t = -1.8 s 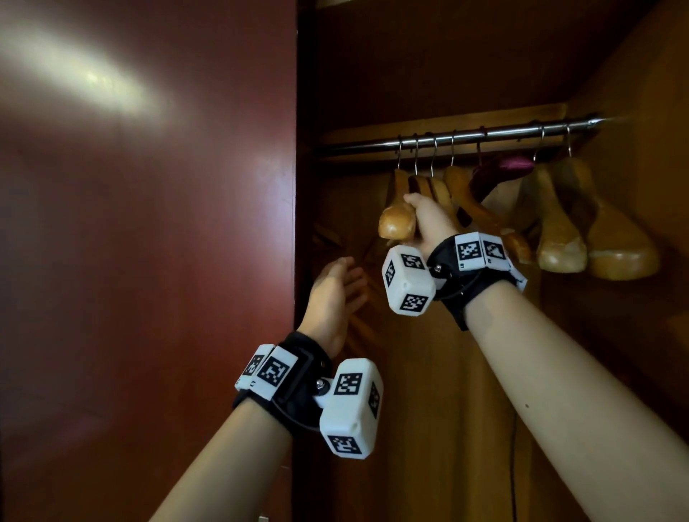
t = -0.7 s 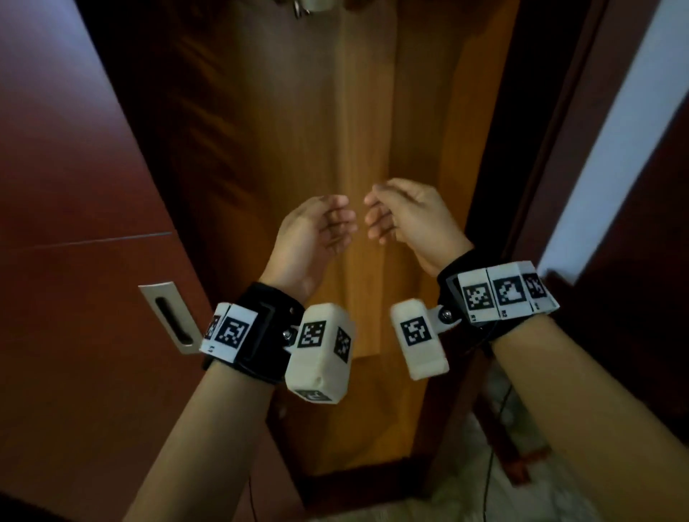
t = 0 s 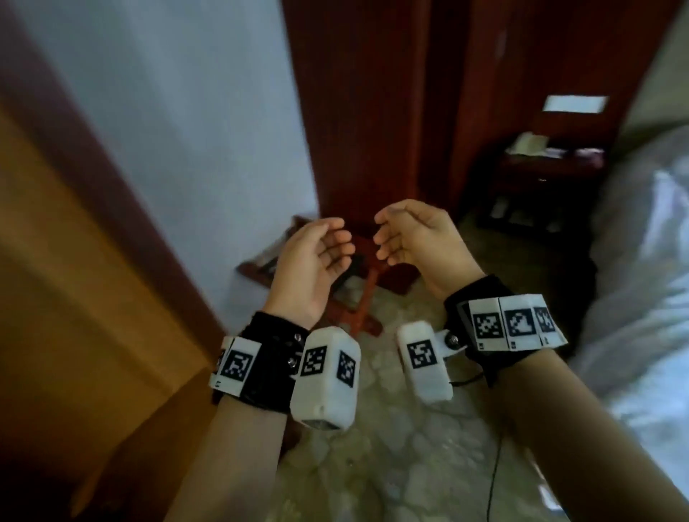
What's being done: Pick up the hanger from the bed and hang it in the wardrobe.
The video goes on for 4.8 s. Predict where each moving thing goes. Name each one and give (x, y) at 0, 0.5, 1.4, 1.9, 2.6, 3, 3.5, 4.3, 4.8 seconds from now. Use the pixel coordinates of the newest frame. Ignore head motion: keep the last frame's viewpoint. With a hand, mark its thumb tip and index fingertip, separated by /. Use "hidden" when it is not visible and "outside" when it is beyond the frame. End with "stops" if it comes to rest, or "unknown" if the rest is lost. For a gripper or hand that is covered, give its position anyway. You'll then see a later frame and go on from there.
left hand: (329, 223)/(343, 223) outside outside outside outside outside outside outside outside
right hand: (388, 214)/(377, 222) outside unknown

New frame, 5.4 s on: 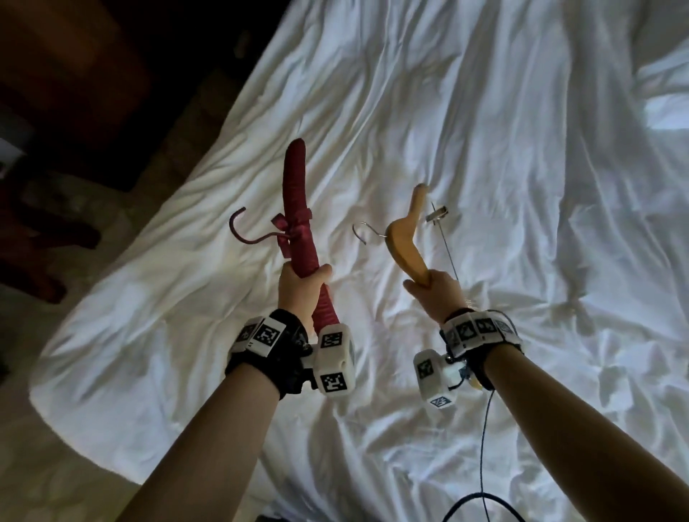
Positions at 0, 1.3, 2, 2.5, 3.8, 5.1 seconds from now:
red padded satin hanger: (299, 232) outside outside outside hidden hidden
wooden hanger with metal clips: (401, 237) outside outside outside hidden hidden
left hand: (329, 267)/(316, 266) outside outside outside unknown
right hand: (406, 282)/(416, 292) (50, 342)/(52, 304) outside outside unknown

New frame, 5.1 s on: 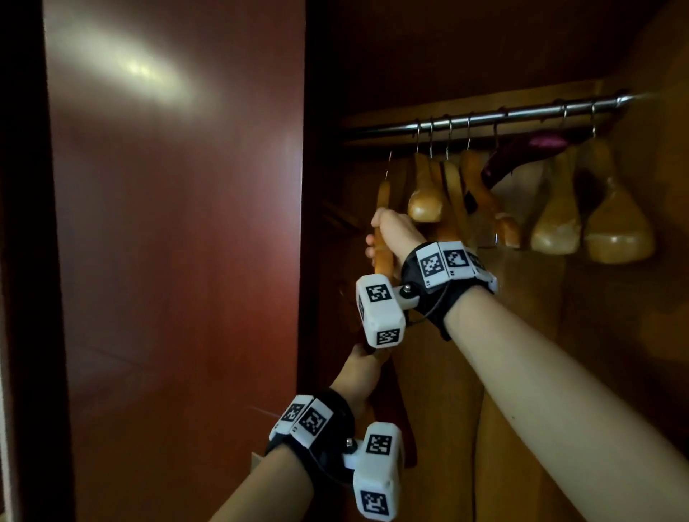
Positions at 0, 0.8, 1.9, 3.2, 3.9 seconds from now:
red padded satin hanger: (379, 361) (375, 300) (378, 307) (472, 326) (388, 313)
wooden hanger with metal clips: (383, 210) (375, 163) (401, 178) (371, 157) (371, 157)
left hand: (394, 344)/(385, 341) (386, 304)/(383, 308) (386, 310)/(386, 313) (475, 329)/(478, 338) (381, 308)/(386, 310)
right hand: (373, 222)/(370, 226) (368, 146)/(365, 150) (384, 159)/(391, 167) (457, 358)/(450, 350) (382, 327)/(380, 330)

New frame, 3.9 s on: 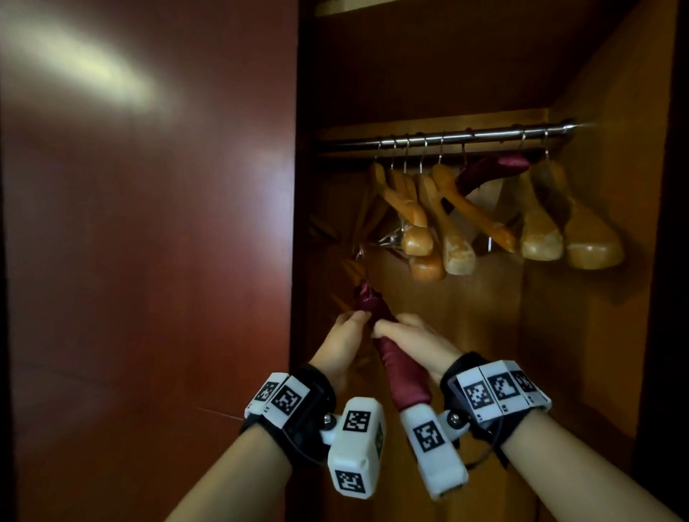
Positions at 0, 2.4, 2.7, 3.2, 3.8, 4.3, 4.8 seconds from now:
red padded satin hanger: (379, 317) (345, 196) (330, 195) stops
left hand: (368, 313)/(371, 316) (342, 294)/(348, 299) (345, 293)/(351, 298) (363, 266)/(375, 267) (392, 209)/(379, 204) (433, 205)/(404, 192) (448, 217)/(435, 199)
right hand: (371, 332)/(369, 334) (349, 175)/(363, 176) (343, 188)/(351, 187) (418, 179)/(408, 179) (470, 202)/(464, 196) (488, 164)/(508, 149) (489, 174)/(493, 170)

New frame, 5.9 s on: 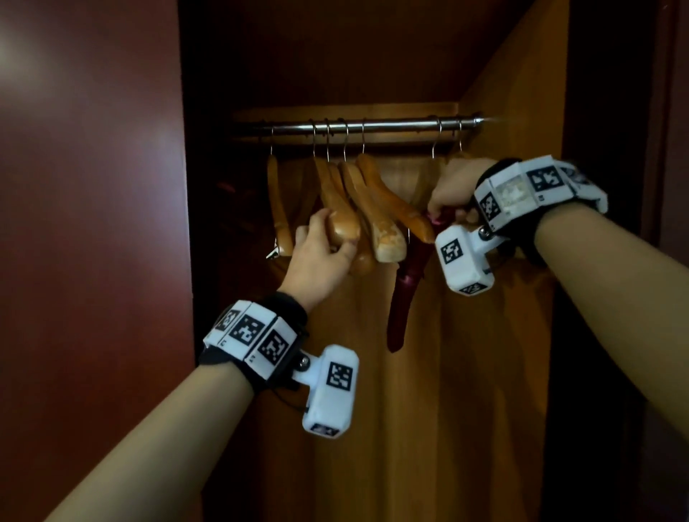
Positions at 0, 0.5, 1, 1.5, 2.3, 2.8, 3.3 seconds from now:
red padded satin hanger: (409, 274) (418, 341) (401, 356) (388, 380) (381, 393) (343, 397) (332, 396)
left hand: (355, 236)/(329, 202) (407, 311)/(370, 296) (386, 331)/(373, 293) (352, 313)/(346, 337) (394, 337)/(400, 339) (363, 320)/(374, 314) (349, 284)/(314, 274)
right hand: (435, 220)/(447, 217) (465, 252)/(462, 255) (457, 277)/(447, 279) (460, 289)/(447, 287) (383, 466)/(390, 448) (331, 505)/(334, 442) (324, 435)/(327, 440)

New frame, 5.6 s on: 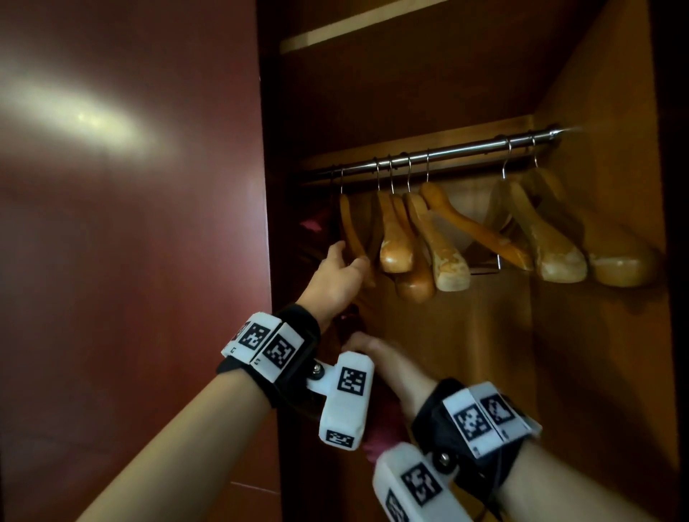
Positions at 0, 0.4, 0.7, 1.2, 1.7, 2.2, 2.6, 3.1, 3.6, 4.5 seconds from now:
red padded satin hanger: (355, 334) (346, 285) (359, 266) (353, 259) (351, 234) (344, 208) (345, 190) (344, 212) (332, 221) (332, 221)
left hand: (367, 256)/(343, 240) (341, 261)/(323, 250) (362, 254)/(350, 249) (368, 271)/(365, 256) (352, 243)/(346, 237) (330, 229)/(343, 232) (327, 222)/(338, 226) (337, 215)/(342, 216) (366, 237)/(363, 219) (386, 257)/(394, 249)
right hand: (342, 346)/(342, 349) (331, 276)/(326, 288) (340, 249)/(336, 261) (336, 250)/(334, 257) (349, 229)/(347, 233) (324, 210)/(333, 202) (338, 185)/(336, 180) (341, 214)/(347, 206) (352, 212)/(359, 211) (421, 215)/(415, 218)

